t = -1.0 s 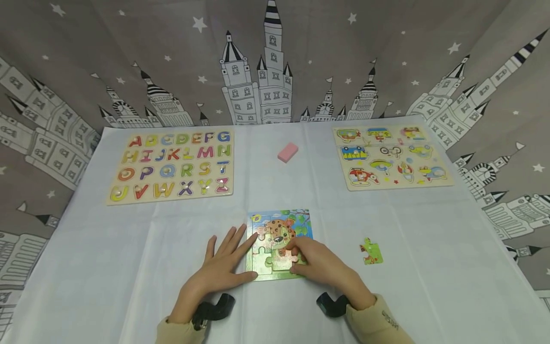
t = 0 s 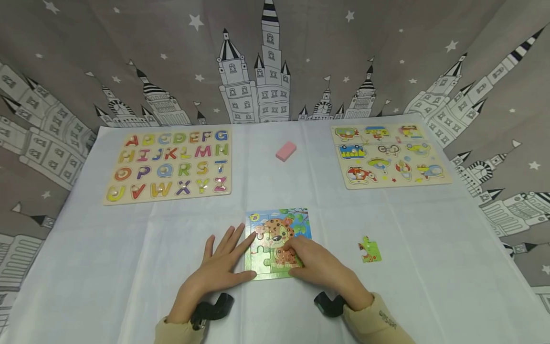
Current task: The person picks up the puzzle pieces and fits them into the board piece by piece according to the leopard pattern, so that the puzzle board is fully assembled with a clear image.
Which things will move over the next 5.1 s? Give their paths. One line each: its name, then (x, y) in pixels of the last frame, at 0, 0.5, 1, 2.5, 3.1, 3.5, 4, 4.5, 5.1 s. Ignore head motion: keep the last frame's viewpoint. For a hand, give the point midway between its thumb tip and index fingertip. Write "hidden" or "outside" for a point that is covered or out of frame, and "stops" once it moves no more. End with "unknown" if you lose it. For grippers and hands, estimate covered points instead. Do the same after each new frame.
green puzzle piece with leopard tail: (370, 250) (370, 250) (370, 250) (370, 250) (348, 263) (347, 261) (320, 255) (304, 256) (303, 257)
right hand: (276, 260) (269, 262) (314, 251) (350, 247) (342, 266) (342, 266) (317, 260) (298, 261) (295, 259)

